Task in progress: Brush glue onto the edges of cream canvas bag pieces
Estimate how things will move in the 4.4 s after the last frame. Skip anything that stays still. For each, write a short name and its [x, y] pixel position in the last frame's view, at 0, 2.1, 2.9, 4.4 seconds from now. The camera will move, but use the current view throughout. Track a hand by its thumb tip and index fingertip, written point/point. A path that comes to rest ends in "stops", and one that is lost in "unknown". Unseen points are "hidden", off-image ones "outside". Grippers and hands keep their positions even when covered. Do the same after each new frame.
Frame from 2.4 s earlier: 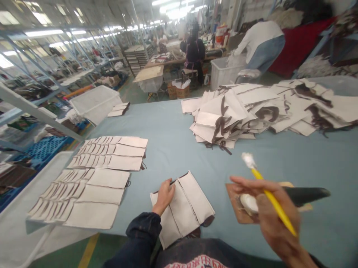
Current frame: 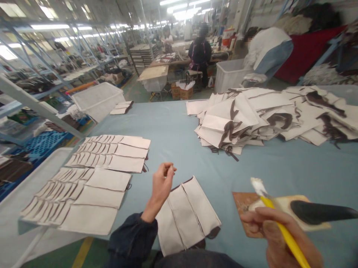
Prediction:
cream canvas bag piece with brown trim: [187, 216] [196, 220] [191, 220] hidden
left hand: [169, 172]/[171, 170] [194, 204]/[187, 209] [191, 217]/[187, 207] unknown

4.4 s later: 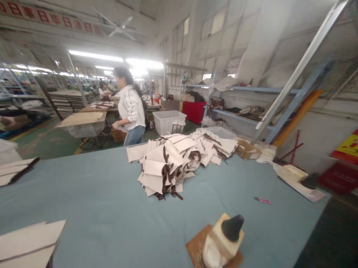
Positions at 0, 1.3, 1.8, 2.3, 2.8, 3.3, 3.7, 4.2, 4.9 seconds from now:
right hand: [229, 235]/[223, 226] outside unknown

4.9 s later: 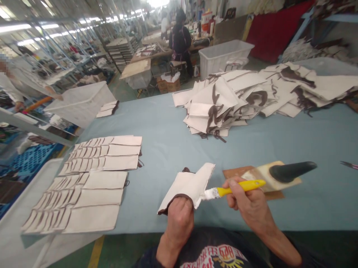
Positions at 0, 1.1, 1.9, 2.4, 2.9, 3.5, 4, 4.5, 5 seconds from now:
yellow-handled glue brush: [232, 190] [234, 190] [213, 181] [205, 167] [207, 171] hidden hidden [194, 144] [222, 157]
cream canvas bag piece with brown trim: [187, 188] [189, 186] [189, 177] [188, 190] [188, 194] hidden hidden [187, 181] [195, 194]
left hand: [185, 202]/[195, 207] [187, 202]/[196, 210] [179, 195]/[185, 195] [175, 179]/[178, 173] [177, 181]/[180, 175] unknown
right hand: [228, 180]/[224, 190] [226, 184]/[221, 195] [218, 165]/[209, 179] [207, 157]/[197, 171] [205, 163]/[197, 177] unknown

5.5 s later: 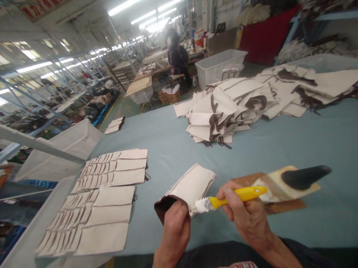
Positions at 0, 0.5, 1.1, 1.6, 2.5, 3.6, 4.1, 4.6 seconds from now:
yellow-handled glue brush: [228, 199] [221, 205] [220, 195] [215, 198] [215, 193] [216, 185] [215, 172] [213, 159]
cream canvas bag piece with brown trim: [187, 191] [190, 197] [197, 215] [186, 202] [205, 222] [196, 203] [197, 197] [198, 191]
left hand: [185, 210]/[198, 204] [184, 213]/[195, 214] [184, 212]/[194, 212] [186, 215]/[196, 217] [196, 214]/[199, 205] [195, 214]/[200, 209] unknown
right hand: [222, 189]/[217, 202] [215, 195]/[210, 208] [216, 183]/[213, 196] [210, 185]/[207, 200] [207, 186]/[204, 197] [205, 189]/[200, 188] unknown

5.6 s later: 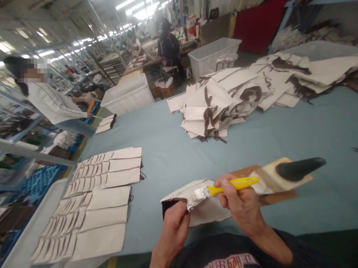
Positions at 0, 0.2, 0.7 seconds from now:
yellow-handled glue brush: [223, 188] [222, 205] [226, 205]
cream canvas bag piece with brown trim: [196, 204] [190, 192] [191, 188]
right hand: [219, 179]/[214, 191] [215, 191]/[212, 204] [216, 198]/[210, 208]

